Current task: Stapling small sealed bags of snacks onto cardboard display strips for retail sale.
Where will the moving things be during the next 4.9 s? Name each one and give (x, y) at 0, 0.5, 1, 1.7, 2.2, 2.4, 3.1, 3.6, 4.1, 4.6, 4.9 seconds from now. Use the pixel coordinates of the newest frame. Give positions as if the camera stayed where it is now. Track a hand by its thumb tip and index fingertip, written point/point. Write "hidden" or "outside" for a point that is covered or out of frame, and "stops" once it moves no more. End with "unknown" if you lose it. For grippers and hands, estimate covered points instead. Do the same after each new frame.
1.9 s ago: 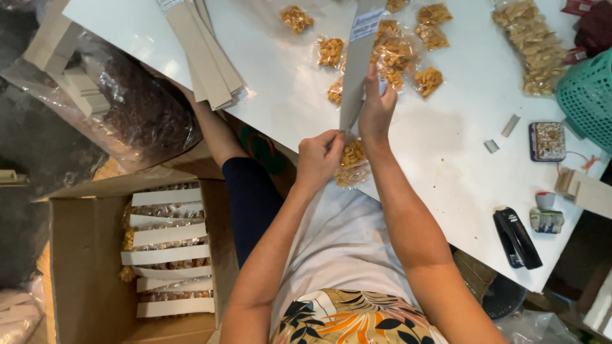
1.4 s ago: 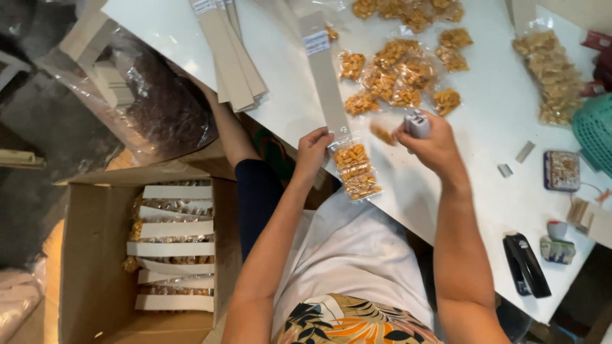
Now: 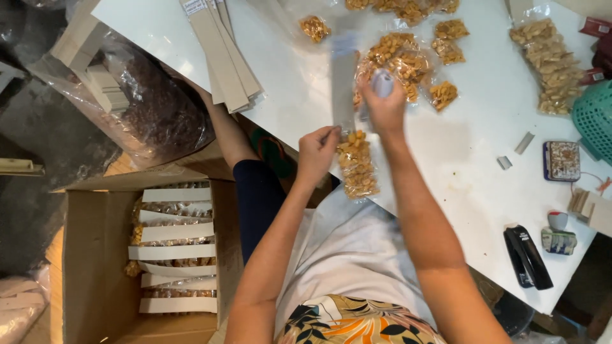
small light grey stapler: (381, 86) (405, 108) (371, 103) (382, 84) (431, 116) (381, 122) (391, 95) (416, 78) (394, 119) (403, 96) (381, 87)
labelled cardboard display strip: (344, 110) (328, 106) (336, 107) (358, 107) (339, 123) (345, 121) (371, 121) (353, 130) (351, 136) (353, 134) (364, 134)
small clear snack bag: (354, 143) (341, 144) hidden hidden hidden hidden hidden hidden hidden hidden hidden
small clear snack bag: hidden (372, 138) (349, 140) (363, 138) (347, 144) hidden hidden hidden hidden hidden hidden
small clear snack bag: (443, 95) (443, 95) (443, 95) (443, 95) (401, 132) (352, 138) (373, 141) (358, 141) hidden hidden hidden
small clear snack bag: hidden hidden hidden hidden hidden hidden hidden hidden (357, 125) (353, 134) (365, 135)
left hand: (338, 131)/(344, 133) (323, 125)/(326, 121) (332, 124)/(338, 123) (345, 124)/(351, 125) (330, 125)/(332, 121) (331, 124)/(337, 122) (362, 122)/(368, 124) (345, 123)/(346, 123) (329, 122)/(334, 119) (348, 115)/(351, 116) (353, 116)/(357, 127)
right hand: (361, 89)/(367, 87) (377, 123)/(383, 113) (351, 111)/(359, 99) (381, 55)/(377, 70) (406, 134)/(419, 126) (362, 137)/(372, 132) (412, 51)/(391, 57) (398, 69)/(408, 75) (372, 132)/(380, 129) (388, 86)/(389, 91) (397, 46)/(384, 59)

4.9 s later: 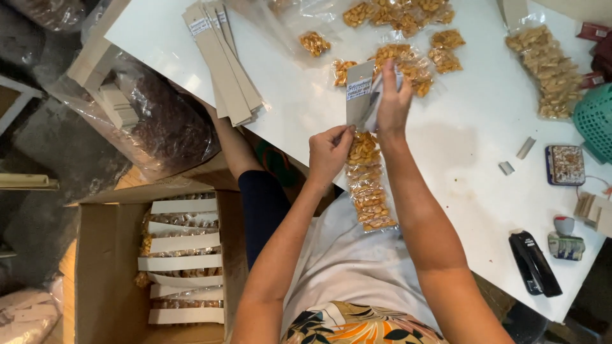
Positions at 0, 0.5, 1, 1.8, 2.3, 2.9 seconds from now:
small light grey stapler: (377, 100) (413, 88) (428, 105) (401, 94) (382, 92) (426, 108)
labelled cardboard display strip: (362, 146) (360, 154) (355, 156) (364, 154) (367, 157) (352, 162)
small clear snack bag: hidden hidden (403, 111) (365, 142) (366, 146) (346, 146)
left hand: (352, 129)/(356, 139) (347, 134)/(348, 135) (343, 132)/(343, 129) (353, 126)/(359, 130) (354, 132)/(360, 141) (334, 127)/(335, 127)
right hand: (390, 63)/(379, 74) (399, 92)/(411, 81) (414, 117)/(418, 100) (390, 73)/(392, 73) (382, 62)/(375, 76) (406, 128)/(433, 103)

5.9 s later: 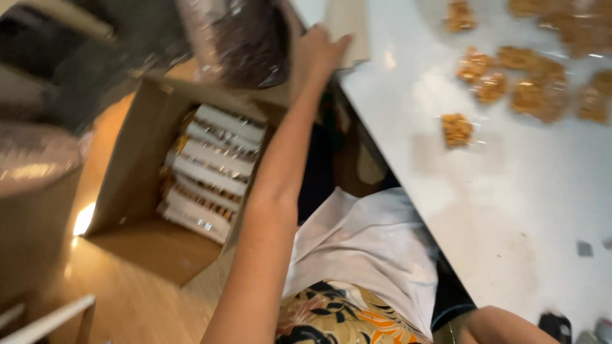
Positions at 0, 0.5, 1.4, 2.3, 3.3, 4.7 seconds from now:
small light grey stapler: hidden (490, 134) (497, 140) (501, 100) (501, 143) (537, 113)
labelled cardboard display strip: hidden (346, 3) (473, 47) (500, 39) (474, 53) (538, 68)
small clear snack bag: (457, 130) (452, 130) (438, 157) (449, 147) (430, 157) hidden
small clear snack bag: (593, 105) (593, 105) (593, 105) (593, 105) (469, 142) (475, 166)
left hand: (351, 35)/(326, 39) (344, 44)/(333, 33) (439, 131)/(439, 129) (442, 131)/(441, 131) (435, 132)/(436, 126) (463, 146)/(463, 146)
right hand: (577, 276)/(561, 279) (470, 134)/(485, 133) (458, 139)/(474, 133) (502, 72)/(492, 93) (465, 160)/(480, 144) (546, 87)/(519, 104)

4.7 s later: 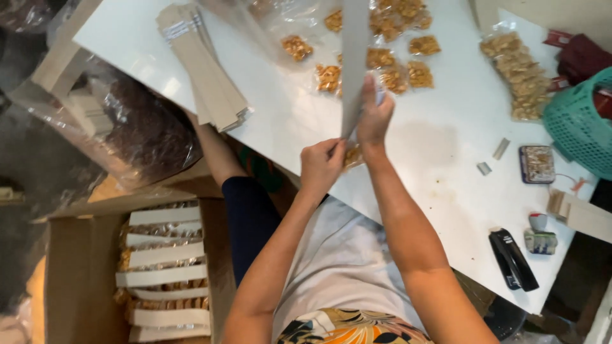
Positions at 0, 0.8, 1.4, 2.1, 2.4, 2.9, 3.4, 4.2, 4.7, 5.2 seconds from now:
small light grey stapler: (375, 96) (395, 124) (377, 121) (365, 103) (382, 64) (370, 128) (377, 105) (393, 46) (366, 126) (383, 105)
labelled cardboard display strip: (354, 67) (308, 77) (324, 79) (349, 80) (314, 89) (308, 98) (332, 94) (308, 109) (316, 106) (337, 105)
small clear snack bag: (353, 156) (333, 162) hidden hidden hidden hidden hidden hidden hidden hidden
small clear snack bag: (419, 75) (376, 147) (338, 158) (347, 160) (339, 155) hidden hidden hidden hidden hidden
small clear snack bag: (393, 80) (393, 80) (393, 80) (393, 80) (369, 112) (341, 147) (341, 155) (335, 151) hidden hidden
small clear snack bag: (382, 58) (382, 58) (382, 58) (382, 58) (382, 58) (382, 58) (382, 58) (375, 56) (337, 141) (344, 151)
left hand: (342, 143)/(344, 143) (321, 138)/(320, 133) (328, 139)/(331, 139) (339, 144)/(343, 143) (326, 143)/(328, 143) (312, 138)/(318, 132) (333, 140)/(336, 139) (317, 141)/(320, 142) (315, 133)/(322, 127) (334, 136)/(338, 135)
right hand: (366, 77)/(361, 95) (379, 142)/(386, 131) (365, 107)/(365, 105) (361, 73)/(357, 92) (357, 67)/(373, 66) (349, 142)/(359, 137) (387, 70)/(374, 86) (382, 40)/(395, 46) (347, 139)/(357, 137) (391, 71)/(378, 91)

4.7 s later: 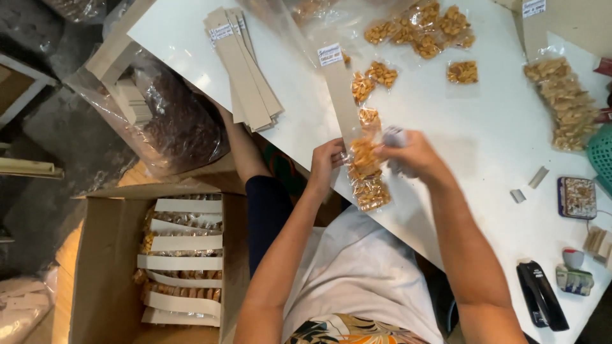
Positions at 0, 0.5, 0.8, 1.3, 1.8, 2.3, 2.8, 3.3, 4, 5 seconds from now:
small light grey stapler: (395, 141) (416, 123) (396, 126) (456, 85) (439, 118) (389, 121) (395, 111) (385, 120) (422, 145) (424, 163)
labelled cardboard display strip: (347, 117) (368, 118) (386, 120) (343, 125) (351, 120) (354, 117) (377, 125) (344, 143) (345, 147) (347, 147)
small clear snack bag: (364, 153) (371, 164) (378, 169) (358, 157) (361, 155) hidden hidden hidden hidden hidden
small clear snack bag: (462, 73) (462, 73) (462, 73) (462, 71) (397, 148) (365, 153) (374, 156) (355, 165) stops
small clear snack bag: (369, 118) (369, 118) (369, 118) (369, 118) (369, 118) (369, 118) (369, 118) (366, 129) (401, 144) (393, 172)
left hand: (343, 144)/(351, 138) (362, 149)/(366, 148) (371, 156)/(375, 154) (344, 141)/(345, 141) (347, 136)/(349, 130) (354, 133)/(358, 133) (369, 140)/(373, 140) (339, 148)/(343, 152) (339, 146)/(340, 146) (338, 145)/(338, 142)
right hand: (374, 152)/(385, 151) (428, 91)/(413, 109) (414, 92)/(387, 103) (451, 96)/(468, 82) (411, 134)/(416, 112) (371, 131)/(374, 116) (412, 78)/(390, 99) (372, 140)/(389, 125) (416, 151)/(423, 143) (412, 167)/(414, 160)

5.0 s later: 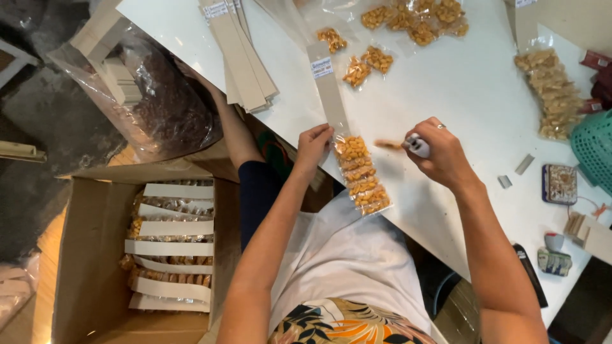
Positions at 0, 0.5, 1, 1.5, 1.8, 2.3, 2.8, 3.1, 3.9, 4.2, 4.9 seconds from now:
small light grey stapler: (417, 145) (381, 103) (379, 98) (378, 78) (367, 68) (421, 129) (422, 139) (381, 99) (373, 86) (359, 77) (402, 117)
labelled cardboard display strip: (341, 131) (353, 125) (363, 123) (342, 133) (333, 136) (338, 137) (343, 136) (353, 132) (358, 130) (347, 136) (348, 141)
small clear snack bag: (388, 145) (357, 138) (365, 141) (348, 141) (337, 140) (340, 140) (345, 139) hidden hidden hidden hidden
small clear snack bag: (357, 72) (357, 72) (357, 72) (357, 72) (354, 72) (399, 123) (398, 134) (353, 135) (360, 135) (347, 136) (345, 133)
small clear snack bag: (378, 59) (378, 59) (378, 59) (378, 59) (378, 59) (378, 59) (378, 59) (378, 59) (378, 59) (378, 59) (394, 103)
left hand: (332, 128)/(332, 126) (344, 124)/(347, 121) (355, 127)/(360, 127) (330, 130)/(336, 129) (318, 129)/(324, 132) (321, 128)/(324, 127) (327, 122)/(329, 120) (338, 121)/(344, 117) (352, 121)/(355, 119) (333, 123)/(337, 122) (330, 118)/(333, 119)
right hand: (405, 149)/(407, 142) (364, 120)/(365, 99) (391, 51)/(375, 72) (365, 54)/(372, 61) (357, 79)/(376, 56) (416, 136)/(418, 122) (408, 147)/(413, 133) (363, 116)/(368, 101) (382, 45)/(365, 69) (348, 55)/(351, 69) (397, 123)/(405, 110)

